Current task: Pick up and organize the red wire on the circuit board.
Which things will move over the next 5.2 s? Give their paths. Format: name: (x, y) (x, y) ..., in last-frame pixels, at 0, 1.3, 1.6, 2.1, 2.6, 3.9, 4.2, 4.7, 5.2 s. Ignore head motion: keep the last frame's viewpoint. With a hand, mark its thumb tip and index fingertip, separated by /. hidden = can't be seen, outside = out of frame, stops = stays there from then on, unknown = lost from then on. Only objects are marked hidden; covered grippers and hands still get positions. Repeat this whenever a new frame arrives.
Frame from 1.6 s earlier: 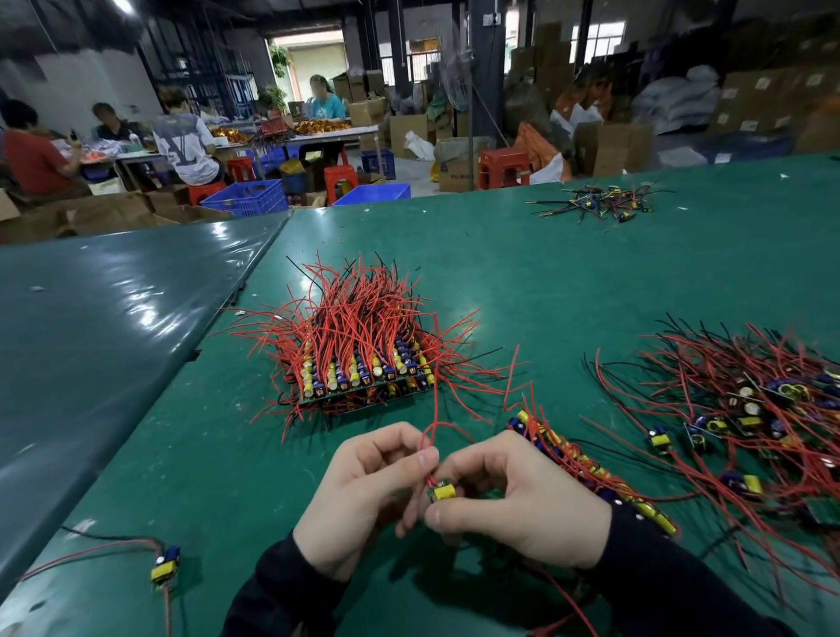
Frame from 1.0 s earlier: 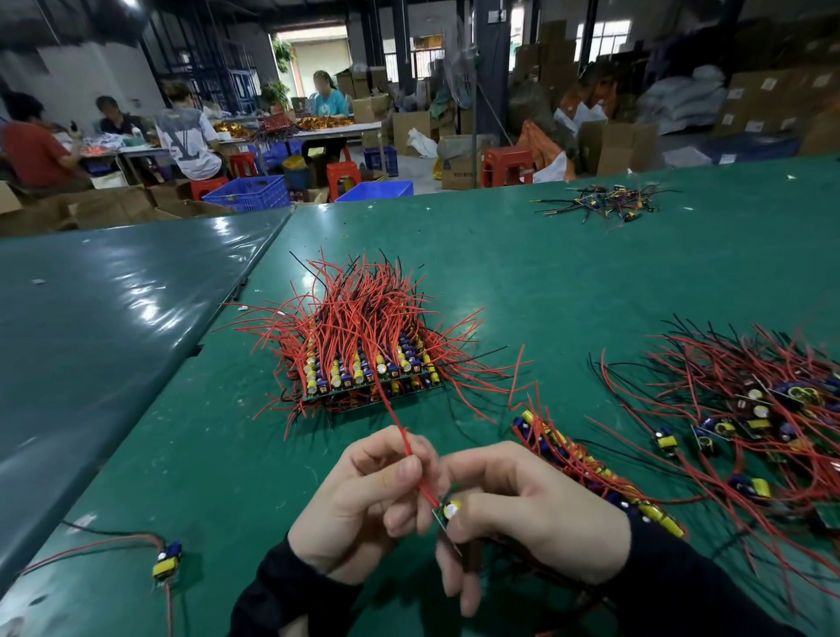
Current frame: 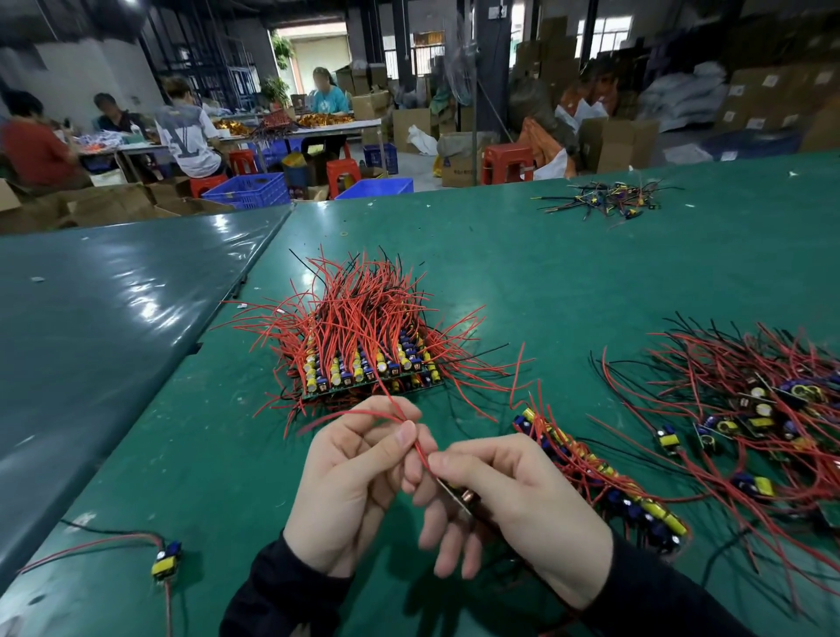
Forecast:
small circuit board with red and black wires: (463, 498) (442, 515) (434, 534) (433, 543) (429, 557) (430, 561) (432, 554) (441, 523) (453, 504)
left hand: (432, 436)/(425, 418) (410, 428)/(419, 414) (400, 423)/(414, 414) (390, 430)/(411, 422) (380, 416)/(401, 424) (355, 402)/(375, 394) (344, 393)/(364, 386) (397, 418)/(414, 403) (435, 454)/(443, 446)
right hand: (415, 459)/(415, 505) (414, 480)/(410, 511) (405, 498)/(408, 526) (403, 509)/(405, 536) (396, 525)/(399, 546) (395, 527)/(399, 556) (394, 520)/(399, 550) (413, 484)/(409, 519) (425, 464)/(420, 499)

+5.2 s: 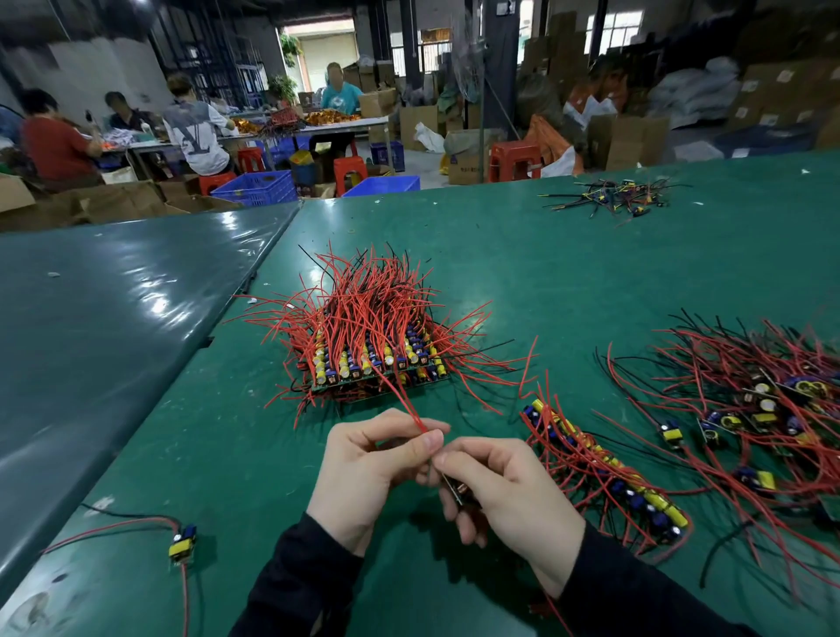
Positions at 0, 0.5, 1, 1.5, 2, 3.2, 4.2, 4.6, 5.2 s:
small circuit board with red and black wires: (458, 491) (449, 505) (438, 543) (430, 508) (486, 415) (475, 430) (499, 408) (515, 392) (535, 373)
left hand: (441, 443)/(449, 436) (415, 421)/(421, 415) (369, 401)/(379, 394) (328, 383)/(331, 363) (490, 471)/(478, 451) (467, 444)/(482, 468) (474, 470)/(483, 478) (470, 469)/(481, 477) (457, 459)/(467, 467)
right hand: (432, 453)/(427, 486) (420, 471)/(423, 507) (401, 510)/(409, 546) (403, 480)/(381, 508) (477, 403)/(476, 396) (478, 401)/(451, 416) (469, 433)/(471, 417) (478, 410)/(485, 403) (498, 385)/(505, 377)

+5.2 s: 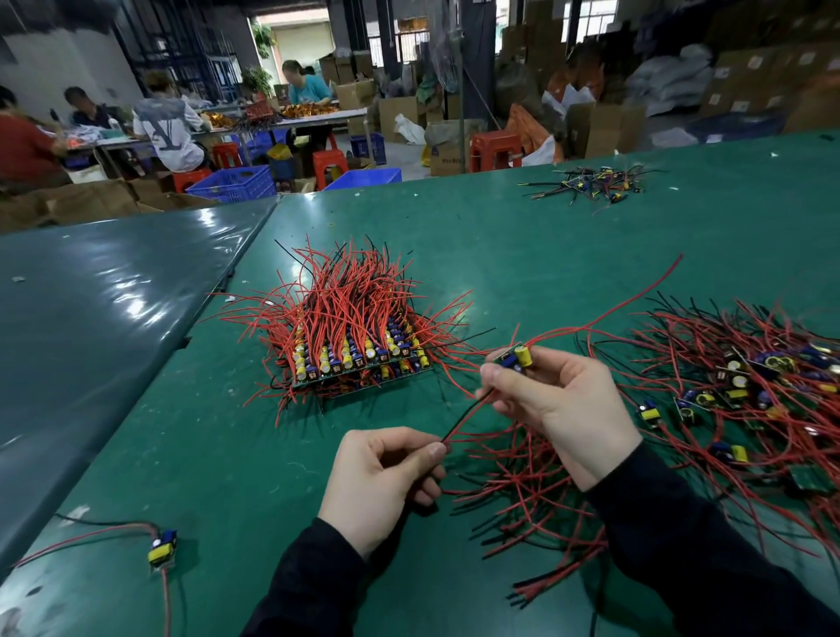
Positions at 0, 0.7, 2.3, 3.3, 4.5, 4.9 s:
small circuit board with red and black wires: (514, 360) (482, 384) (477, 398) (494, 398) (503, 415) (540, 414)
left hand: (440, 449)/(450, 457) (416, 438)/(425, 436) (462, 450)/(498, 491) (417, 420)/(432, 448) (391, 423)/(386, 435) unknown
right hand: (477, 373)/(484, 365) (455, 406)/(452, 394) (450, 434)/(448, 423) (502, 381)/(477, 379) (680, 387)/(644, 384) unknown

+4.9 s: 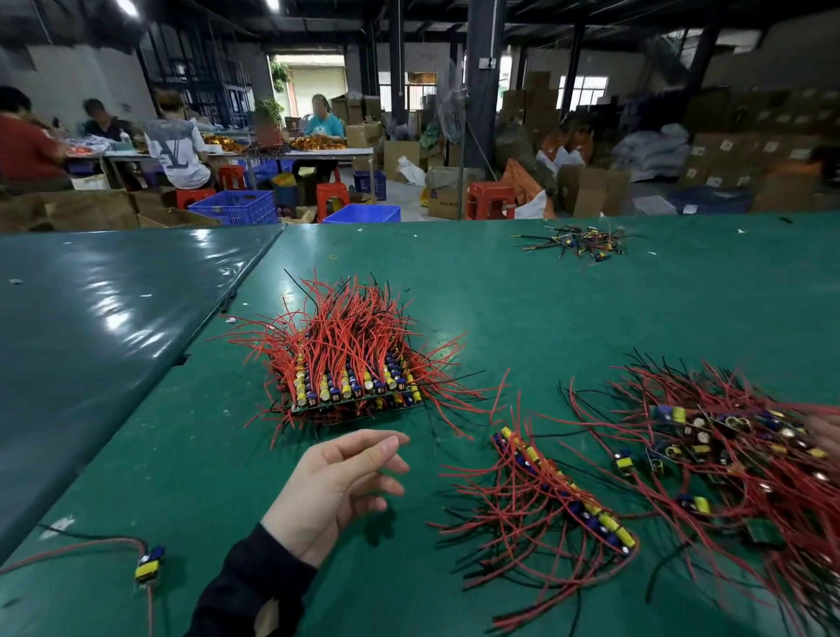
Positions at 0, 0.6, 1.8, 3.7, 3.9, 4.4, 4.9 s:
small circuit board with red and black wires: (524, 452) (611, 452) stops
strip of joined wired circuit boards: (566, 491) (566, 491) (547, 495) (492, 538) (490, 529) (502, 528) (502, 522)
small circuit board with red and black wires: (503, 437) (503, 437) (487, 445) (433, 496) (417, 474) (332, 419) (402, 435)

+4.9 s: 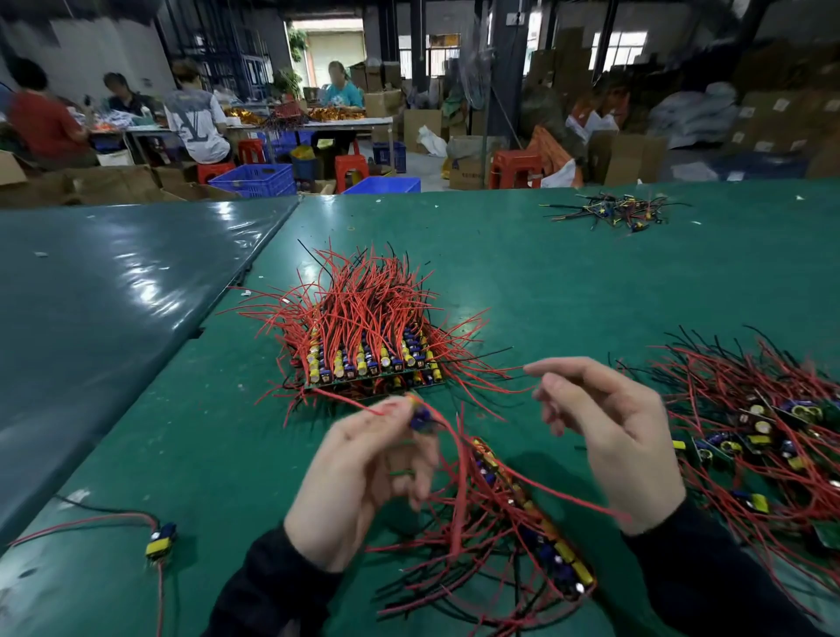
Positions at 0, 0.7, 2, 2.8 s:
small circuit board with red and black wires: (420, 414) (473, 459) (465, 476) (471, 480)
left hand: (421, 414)/(439, 432) (467, 454)/(489, 489) (503, 502)/(494, 446) (480, 456)/(474, 480)
right hand: (534, 382)/(525, 378) (471, 463)/(445, 444) (459, 484)/(457, 479) (441, 520)/(470, 496)

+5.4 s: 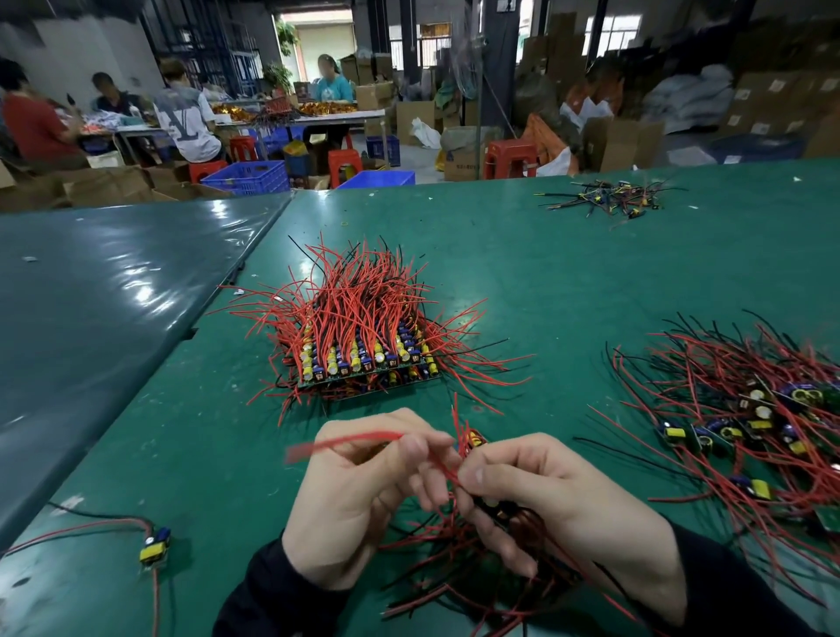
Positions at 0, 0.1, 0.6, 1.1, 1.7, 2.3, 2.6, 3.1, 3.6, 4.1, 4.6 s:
small circuit board with red and black wires: (492, 503) (497, 502) (486, 523) (488, 512) (492, 514) (493, 512) (493, 530) (495, 495) (492, 530) (484, 570) (490, 577)
left hand: (450, 451)/(472, 457) (431, 438)/(448, 453) (419, 419)/(445, 414) (460, 441)/(475, 463) (441, 436)/(471, 432) (418, 413)/(445, 418) (414, 419)/(429, 441) (396, 430)/(412, 380) (408, 409)/(435, 402) (422, 432)/(446, 448) (427, 402)/(389, 465)
right hand: (453, 473)/(460, 513) (456, 472)/(463, 512) (435, 493)/(456, 518) (450, 480)/(447, 512) (447, 489)/(453, 518) (445, 478)/(464, 509) (441, 506)/(453, 531) (466, 481)/(462, 508) (442, 472)/(428, 484) (424, 508)/(453, 541) (424, 527)/(457, 560)

